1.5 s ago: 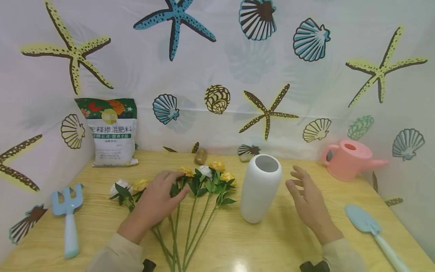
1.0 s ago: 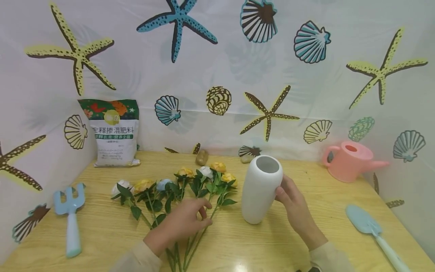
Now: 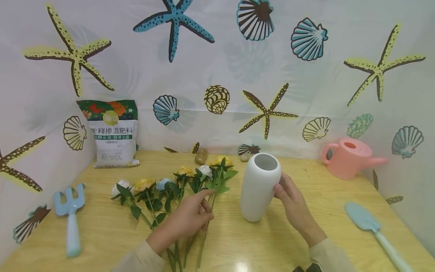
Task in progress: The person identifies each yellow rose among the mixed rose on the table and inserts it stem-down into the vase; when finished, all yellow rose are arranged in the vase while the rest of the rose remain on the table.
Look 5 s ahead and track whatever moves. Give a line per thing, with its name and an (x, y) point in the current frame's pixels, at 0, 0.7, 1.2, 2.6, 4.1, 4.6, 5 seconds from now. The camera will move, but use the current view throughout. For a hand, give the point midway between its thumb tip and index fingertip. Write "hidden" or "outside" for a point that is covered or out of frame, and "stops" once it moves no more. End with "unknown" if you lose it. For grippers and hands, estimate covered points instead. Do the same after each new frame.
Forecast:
yellow rose: (217, 187) (181, 135) (192, 121) (240, 121) (257, 147) stops
left hand: (211, 198) (195, 145) (206, 131) (240, 127) (251, 150) (216, 167) (209, 197)

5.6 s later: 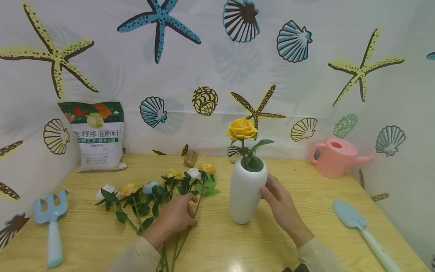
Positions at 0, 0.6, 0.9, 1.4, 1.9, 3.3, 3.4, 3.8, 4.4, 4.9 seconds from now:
yellow rose: (203, 189) (205, 181) (199, 164) (169, 136) (168, 114) (211, 124) (211, 124) (217, 125) (233, 136) (237, 141)
left hand: (194, 207) (196, 197) (197, 185) (187, 153) (194, 132) (218, 139) (216, 137) (216, 134) (232, 150) (230, 147)

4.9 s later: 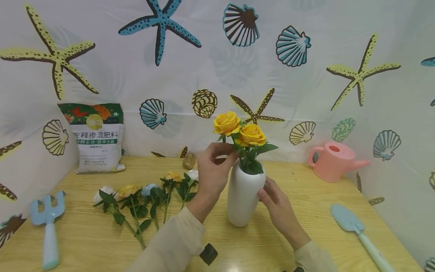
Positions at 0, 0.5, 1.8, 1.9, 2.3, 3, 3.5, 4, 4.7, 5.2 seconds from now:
yellow rose: (169, 194) (169, 194) (169, 194) (169, 194) (167, 196) (169, 194) (174, 171) (175, 136) (181, 97) (208, 115)
left hand: (229, 149) (235, 151) (167, 190) (168, 193) (167, 202) (167, 203) (175, 183) (183, 150) (193, 112) (213, 128)

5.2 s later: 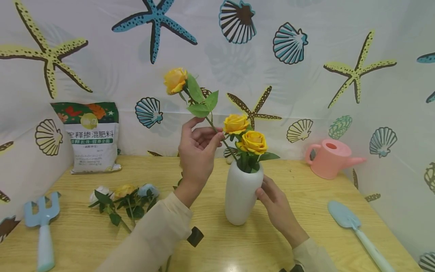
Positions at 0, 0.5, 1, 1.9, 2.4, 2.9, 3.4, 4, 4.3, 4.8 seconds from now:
yellow rose: (204, 113) (216, 127) (220, 131) (234, 143) (235, 146) stops
yellow rose: (130, 207) (130, 207) (130, 207) (130, 207) (130, 207) (130, 207) (124, 210) (120, 212) (122, 211) (116, 201)
left hand: (209, 126) (219, 139) (220, 140) (230, 146) (228, 150) (184, 161) (137, 193) (136, 208) (135, 207) (128, 193)

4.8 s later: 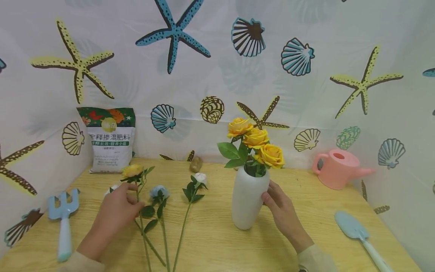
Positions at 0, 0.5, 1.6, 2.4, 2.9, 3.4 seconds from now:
yellow rose: (138, 193) (172, 148) (211, 108) (239, 142) (239, 142) (244, 147)
left hand: (142, 191) (173, 155) (214, 124) (235, 153) (227, 138) (228, 138)

